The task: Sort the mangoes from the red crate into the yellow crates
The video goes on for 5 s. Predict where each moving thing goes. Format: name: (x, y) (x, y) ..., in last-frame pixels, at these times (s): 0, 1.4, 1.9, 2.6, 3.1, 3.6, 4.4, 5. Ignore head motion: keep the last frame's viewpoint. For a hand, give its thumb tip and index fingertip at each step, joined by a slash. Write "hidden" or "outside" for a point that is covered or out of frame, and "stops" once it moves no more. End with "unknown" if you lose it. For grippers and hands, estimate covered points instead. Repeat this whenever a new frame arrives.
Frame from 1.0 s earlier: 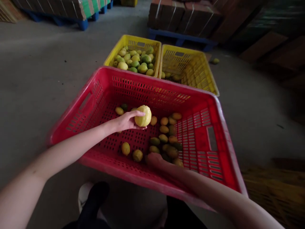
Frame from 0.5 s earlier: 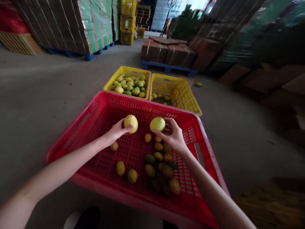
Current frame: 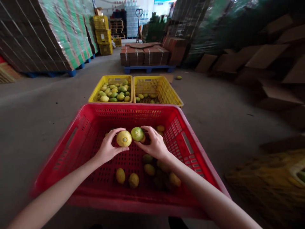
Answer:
large yellow fruit: (124, 139) (122, 145) (124, 137) (124, 136) (122, 134) (124, 134) (121, 138) (125, 137)
green-yellow fruit: (138, 134) (134, 146) (136, 136) (138, 134) (135, 135) (136, 133) (136, 139) (134, 141)
left hand: (129, 148)/(124, 131) (122, 134)/(126, 148) (129, 145)/(123, 132) (124, 142)/(122, 128) (120, 133)/(122, 132) (118, 133)/(120, 130) (127, 148)/(124, 132) (121, 129)/(126, 130)
right hand: (136, 140)/(139, 129) (134, 136)/(133, 150) (132, 143)/(136, 132) (137, 139)/(138, 129) (137, 137)/(136, 131) (140, 134)/(139, 132) (132, 146)/(135, 134) (134, 135)/(131, 130)

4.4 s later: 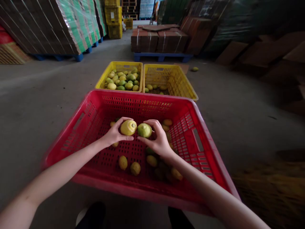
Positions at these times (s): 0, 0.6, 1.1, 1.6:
large yellow fruit: (128, 128) (132, 128) (136, 136) (156, 122)
green-yellow fruit: (144, 130) (141, 132) (136, 127) (135, 122)
left hand: (134, 138)/(132, 122) (129, 118)/(133, 121) (137, 126)/(140, 129) (141, 132)/(134, 116)
right hand: (140, 137)/(143, 125) (142, 126)/(139, 120) (133, 139)/(137, 127) (149, 128)/(159, 115)

